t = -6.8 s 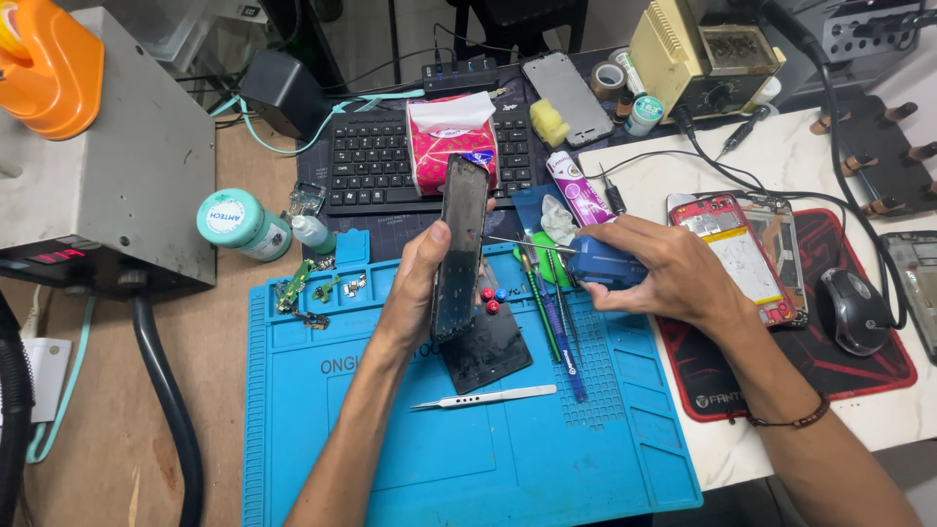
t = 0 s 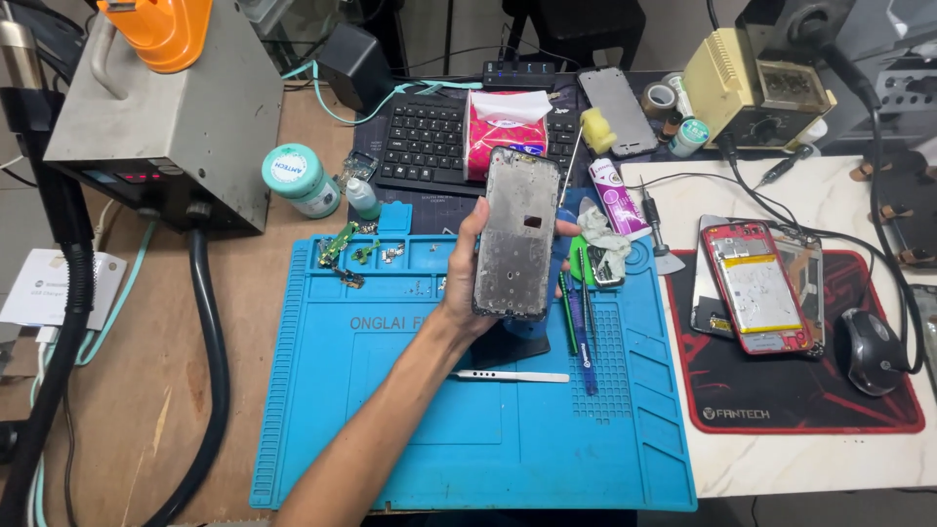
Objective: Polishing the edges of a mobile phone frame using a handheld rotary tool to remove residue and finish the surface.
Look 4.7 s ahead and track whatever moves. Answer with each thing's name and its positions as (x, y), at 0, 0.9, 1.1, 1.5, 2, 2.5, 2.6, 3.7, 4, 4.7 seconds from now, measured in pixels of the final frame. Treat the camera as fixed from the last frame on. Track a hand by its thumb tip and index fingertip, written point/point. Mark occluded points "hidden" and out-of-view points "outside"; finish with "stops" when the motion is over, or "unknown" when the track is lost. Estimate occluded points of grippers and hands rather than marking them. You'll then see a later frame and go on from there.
dark phone frame: (515, 234) (513, 223) (490, 213) (489, 211) (489, 216) stops
blue handheld rotary tool: (556, 263) (618, 248) (648, 252) (615, 259) stops
left hand: (481, 201)/(561, 216) (482, 189)/(556, 193) (467, 185)/(527, 189) (469, 185)/(517, 186) (481, 194)/(520, 205) (484, 195)/(522, 209) (485, 196)/(521, 208) (502, 202)/(525, 197) (501, 201)/(525, 196) (494, 203)/(524, 199)
right hand: (854, 480)/(811, 458) (617, 202)/(589, 198) (627, 222)/(618, 215) (590, 279)/(599, 233) stops

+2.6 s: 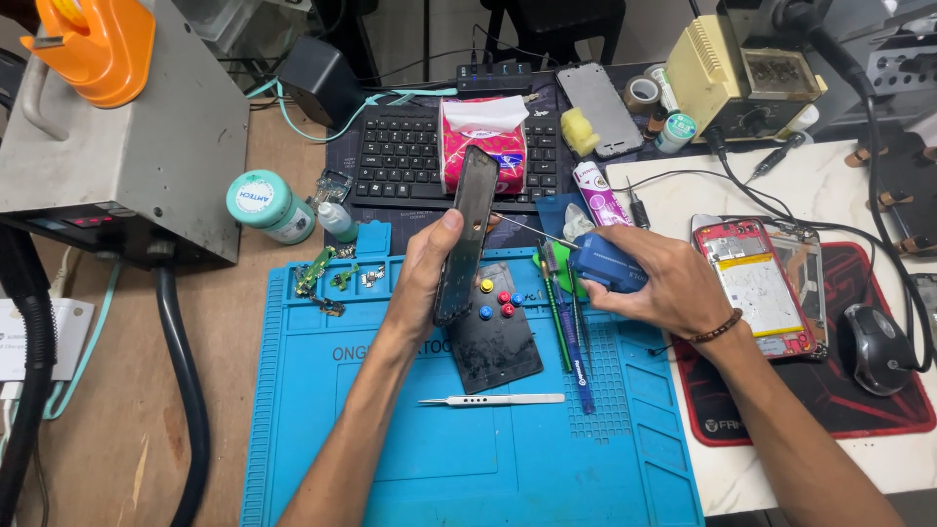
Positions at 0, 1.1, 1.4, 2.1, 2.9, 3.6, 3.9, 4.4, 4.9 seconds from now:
left hand: (456, 219)/(498, 224) (475, 223)/(502, 211) (473, 223)/(502, 211) (466, 225)/(501, 214) (472, 220)/(508, 210) (485, 237)/(502, 217) (488, 237)/(504, 217) (485, 237)/(503, 217) (470, 229)/(505, 217)

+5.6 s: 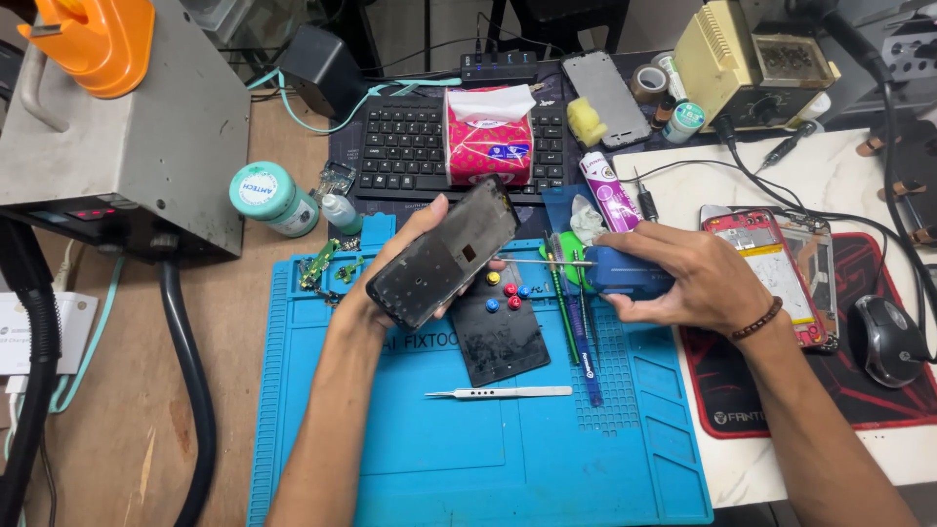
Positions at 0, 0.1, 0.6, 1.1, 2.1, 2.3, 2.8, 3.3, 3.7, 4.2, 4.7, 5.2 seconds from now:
dark phone frame: (442, 253) (442, 260) (451, 272) (450, 273) (436, 254) (453, 266) (459, 280) (462, 268) (481, 237) (512, 272) (499, 275) (506, 279)
blue handheld rotary tool: (627, 274) (623, 278) (608, 294) (608, 296) (605, 296) (612, 287) (605, 298) (610, 294) (648, 254) (667, 250) (670, 265) (669, 270)
left hand: (444, 191)/(497, 254) (447, 198)/(497, 262) (466, 202)/(506, 266) (465, 206)/(506, 266) (445, 189)/(489, 255) (465, 212)/(484, 277) (486, 222)/(508, 276) (481, 204)/(519, 262) (466, 199)/(524, 225) (496, 229)/(548, 252) (500, 238)/(539, 228) (513, 248)/(543, 227)
right hand: (606, 299)/(598, 245) (601, 305)/(593, 253) (591, 321)/(580, 272) (591, 322)/(579, 272) (589, 320)/(576, 272) (595, 314)/(584, 265) (589, 325)/(575, 277) (592, 322)/(578, 273) (621, 280)/(620, 224) (636, 269)/(645, 214) (642, 282)/(648, 234) (642, 286)/(646, 238)

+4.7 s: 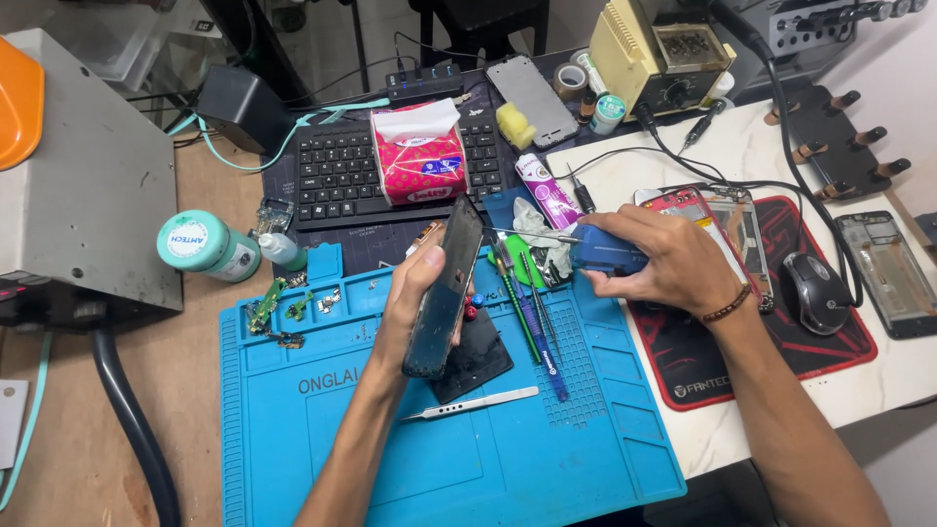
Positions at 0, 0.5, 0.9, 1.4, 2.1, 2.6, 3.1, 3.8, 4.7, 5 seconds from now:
dark phone frame: (444, 288) (448, 292) (445, 292) (433, 287) (445, 282) (447, 280) (446, 279) (441, 278) (445, 280) (437, 269)
blue handheld rotary tool: (609, 252) (609, 256) (607, 259) (602, 267) (590, 275) (592, 272) (593, 273) (591, 273) stops
left hand: (436, 253)/(478, 235) (447, 261)/(479, 234) (443, 261)/(480, 232) (414, 245)/(479, 283) (432, 244)/(474, 246) (431, 244)/(472, 252) (432, 257)/(464, 226) (423, 255)/(464, 235) (437, 257)/(459, 206) (427, 243)/(460, 211)
right hand: (587, 272)/(585, 225) (587, 276)/(584, 229) (585, 279)/(584, 231) (580, 293)/(578, 242) (571, 304)/(565, 250) (572, 301)/(569, 249) (572, 301)/(567, 248) (572, 303)/(566, 249) (569, 303)/(565, 250) (564, 293)/(555, 244)

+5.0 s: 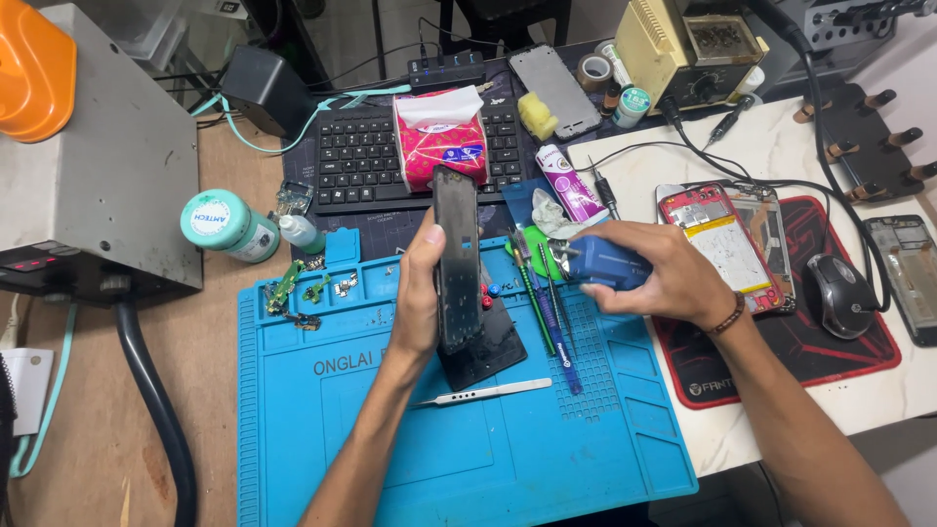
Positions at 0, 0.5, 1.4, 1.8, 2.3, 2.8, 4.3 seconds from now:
dark phone frame: (457, 259) (515, 272) (562, 340) (576, 343) (595, 338) (607, 348) (618, 333)
blue handheld rotary tool: (608, 263) (598, 294) (612, 316) (624, 318) (642, 311) (654, 314) (663, 310)
left hand: (448, 232)/(481, 202) (535, 269)/(527, 225) (533, 268)/(533, 257) (502, 259)/(499, 259) (497, 258)/(492, 261) (498, 263)/(494, 266) (510, 279)/(500, 287)
right hand: (583, 288)/(575, 238) (593, 296)/(547, 263) (593, 313)/(545, 302) (598, 349)/(556, 305) (625, 337)/(590, 280) (638, 342)/(588, 298) (645, 343)/(605, 303)

